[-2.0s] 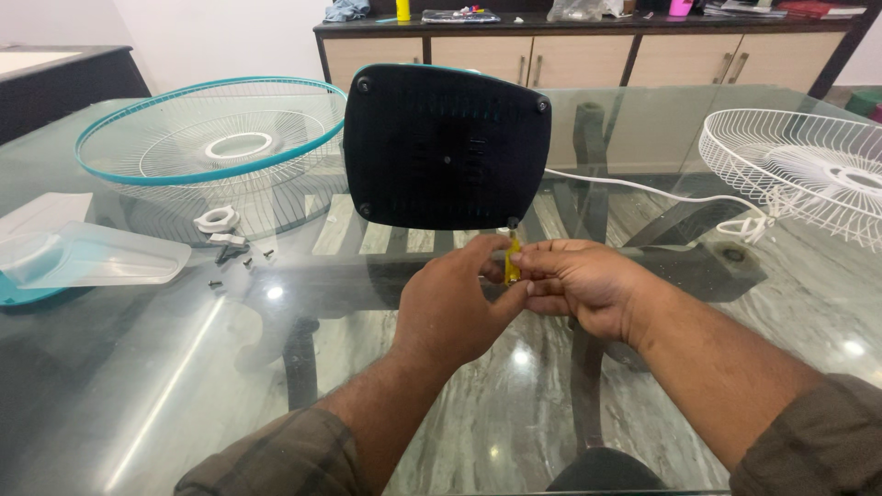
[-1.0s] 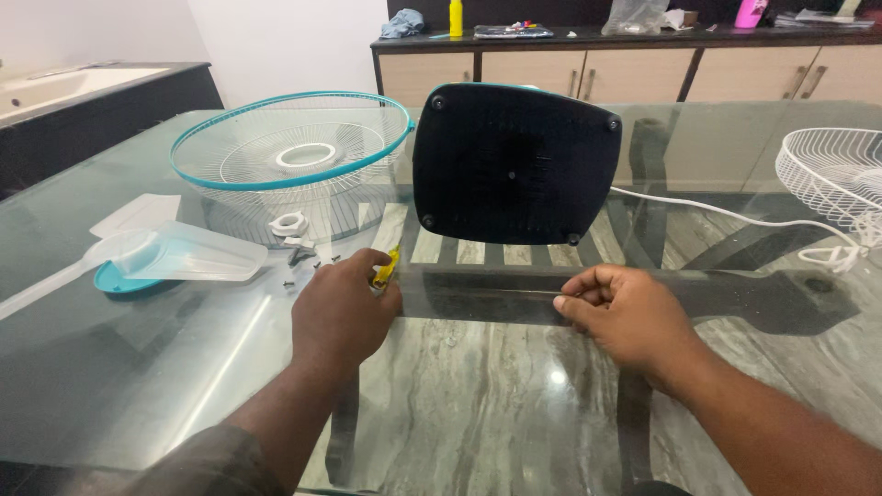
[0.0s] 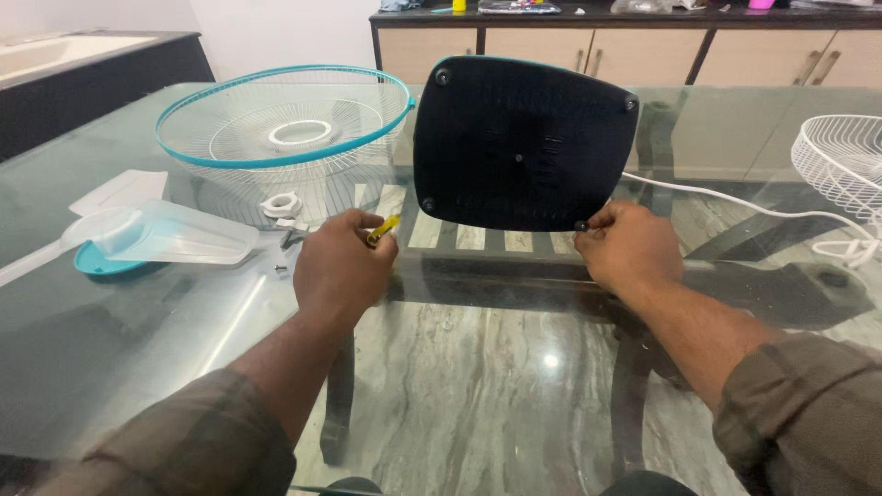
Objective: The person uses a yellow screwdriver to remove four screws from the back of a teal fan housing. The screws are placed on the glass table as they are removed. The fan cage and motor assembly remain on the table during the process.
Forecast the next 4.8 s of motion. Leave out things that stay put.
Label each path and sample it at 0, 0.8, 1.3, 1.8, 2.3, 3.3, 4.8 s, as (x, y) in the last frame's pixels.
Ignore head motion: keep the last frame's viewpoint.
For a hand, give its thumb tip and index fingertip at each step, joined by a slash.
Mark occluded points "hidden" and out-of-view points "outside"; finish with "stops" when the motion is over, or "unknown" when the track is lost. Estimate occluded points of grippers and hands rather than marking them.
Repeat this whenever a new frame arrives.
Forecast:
yellow screwdriver: (384, 227) (400, 233) stops
left hand: (391, 241)/(379, 224) (406, 251)/(393, 232) stops
right hand: (577, 240)/(592, 229) (577, 239)/(595, 227) (577, 229)/(593, 241) (564, 242)/(605, 236) (578, 236)/(597, 223) (577, 238)/(591, 226) (577, 234)/(605, 217)

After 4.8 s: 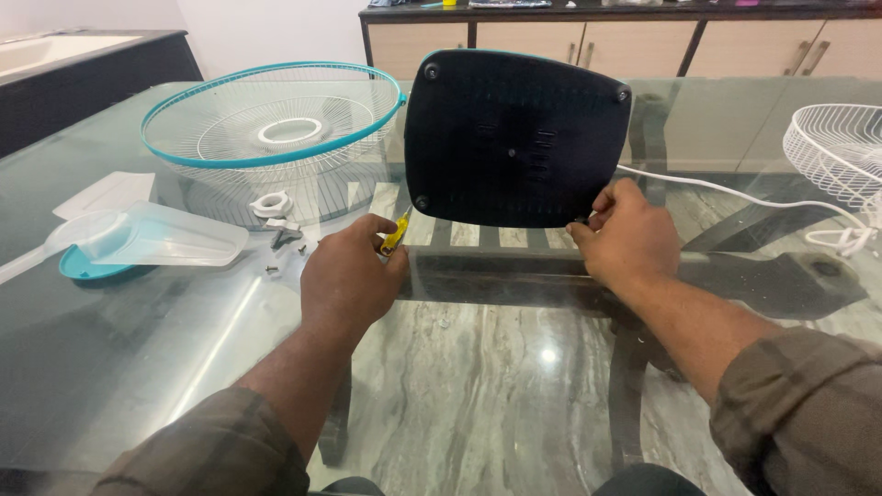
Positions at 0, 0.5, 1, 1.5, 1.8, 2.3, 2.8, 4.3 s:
right hand: (571, 232)/(599, 214) (577, 233)/(590, 213) (574, 230)/(605, 209) (567, 225)/(611, 209) (572, 233)/(604, 202) (571, 232)/(609, 201) (575, 230)/(613, 199) (563, 236)/(619, 202)

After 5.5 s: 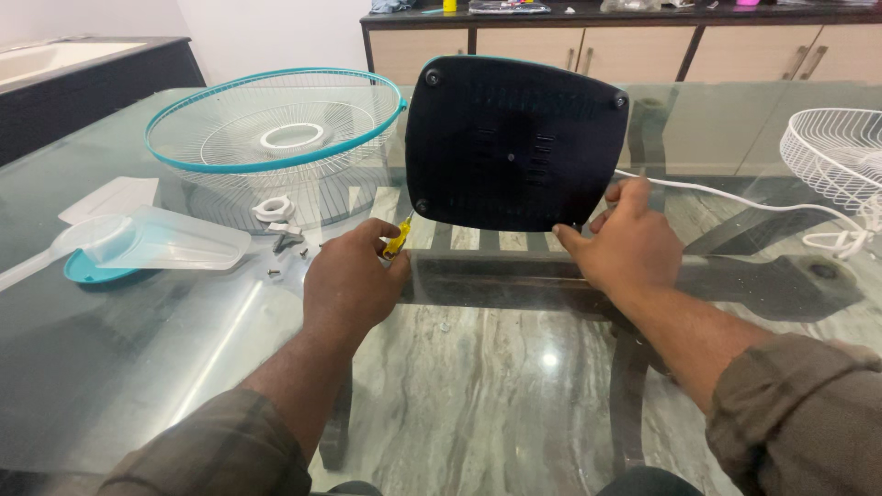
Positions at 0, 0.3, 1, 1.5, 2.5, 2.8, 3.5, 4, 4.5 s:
black rubber foot with screw: (577, 227) (578, 228) (579, 226) (581, 228) (575, 241) (574, 241) (683, 247) (688, 250) (693, 250)
right hand: (562, 235)/(615, 204) (572, 235)/(608, 203) (573, 229)/(615, 201) (575, 237)/(603, 199) (575, 255)/(573, 234) (574, 248)/(574, 234) (681, 255)/(681, 240) (684, 258)/(690, 250) (683, 263)/(699, 257)

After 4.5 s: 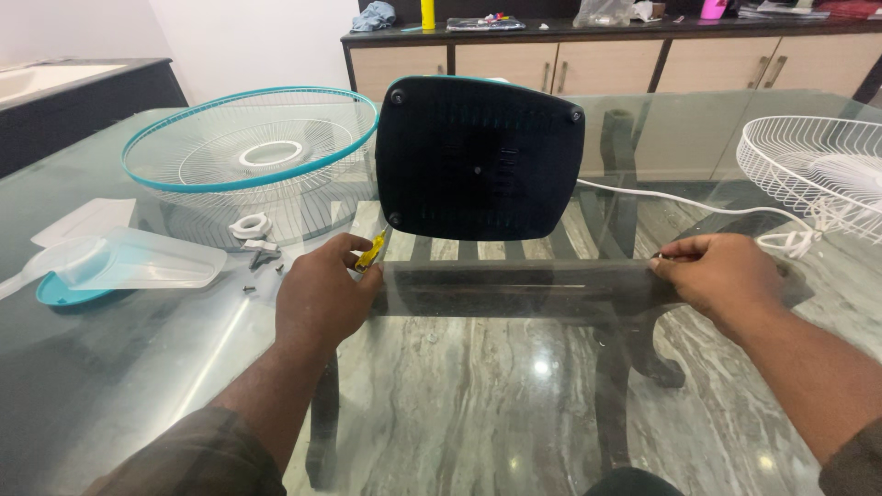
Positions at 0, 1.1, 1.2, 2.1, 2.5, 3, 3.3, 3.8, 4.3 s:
yellow screwdriver: (372, 251) (373, 250) (374, 250) (473, 275) (520, 270) (493, 255) stops
teal fan body with black base: (478, 161) (478, 161) (478, 161) (478, 161) (478, 161) (483, 163) (500, 166) stops
left hand: (377, 271)/(366, 250) (379, 271)/(367, 250) (379, 268)/(367, 250) (469, 309)/(441, 295) (436, 267)/(392, 219) (391, 268)/(372, 188) (397, 274)/(385, 194) (431, 245)/(417, 198) (432, 234)/(420, 222)
right hand: (653, 268)/(668, 263) (653, 265)/(671, 256) (652, 263)/(676, 246) (479, 262)/(484, 301) (512, 255)/(500, 271) (488, 272)/(484, 278) stops

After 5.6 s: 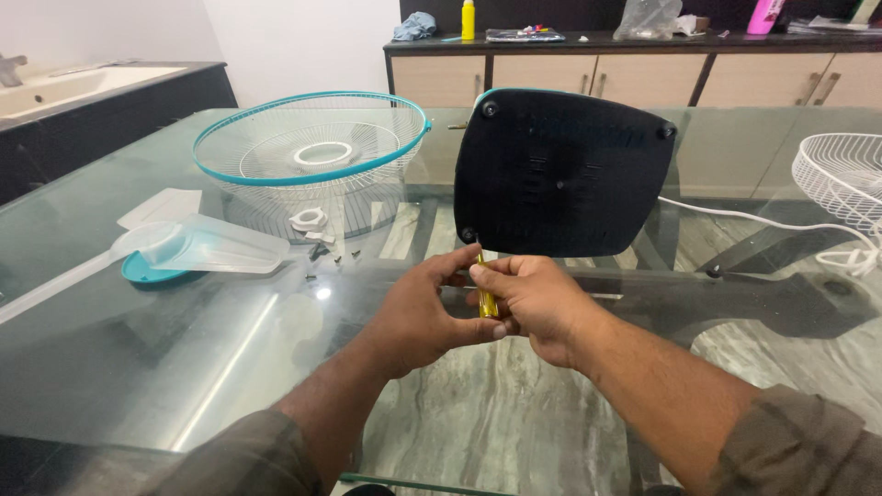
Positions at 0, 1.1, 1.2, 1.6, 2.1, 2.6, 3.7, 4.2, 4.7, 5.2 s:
left hand: (504, 337)/(478, 248) (505, 333)/(472, 259) (505, 333)/(473, 259) (498, 320)/(469, 255) (499, 317)/(464, 262) (504, 318)/(464, 269) (503, 314)/(470, 267) (501, 317)/(466, 264) (500, 316)/(470, 251) (500, 316)/(472, 252)
right hand: (476, 266)/(470, 277) (478, 264)/(457, 274) (480, 263)/(458, 276) (488, 273)/(464, 286) (476, 270)/(472, 285) (495, 272)/(468, 286) (476, 266)/(471, 282) (481, 268)/(465, 278) (496, 260)/(467, 275) (474, 271)/(467, 289)

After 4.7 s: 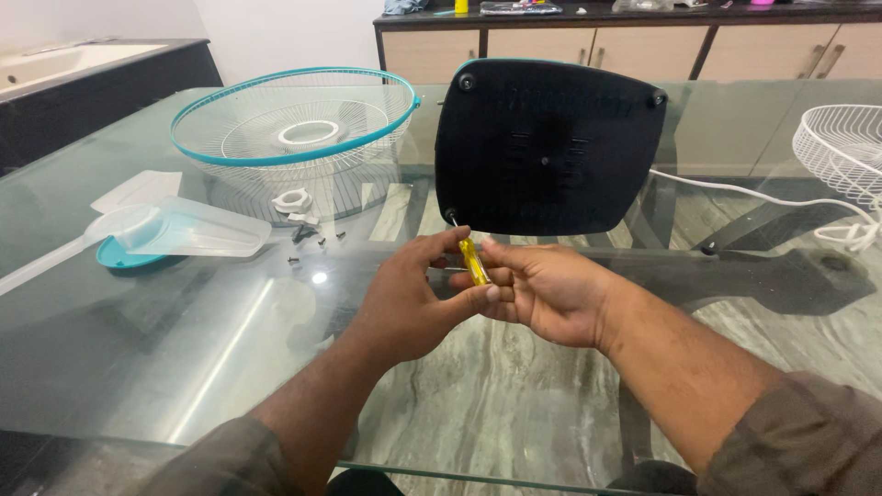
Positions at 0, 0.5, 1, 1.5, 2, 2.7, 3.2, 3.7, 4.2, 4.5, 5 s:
right hand: (491, 241)/(462, 257) (469, 253)/(462, 271) (476, 252)/(465, 271) (490, 251)/(468, 268) (473, 253)/(459, 266) (489, 250)/(468, 265) (495, 244)/(471, 258) (501, 256)/(475, 259) (499, 262)/(477, 252) (483, 258)/(470, 263) (498, 258)/(478, 250)

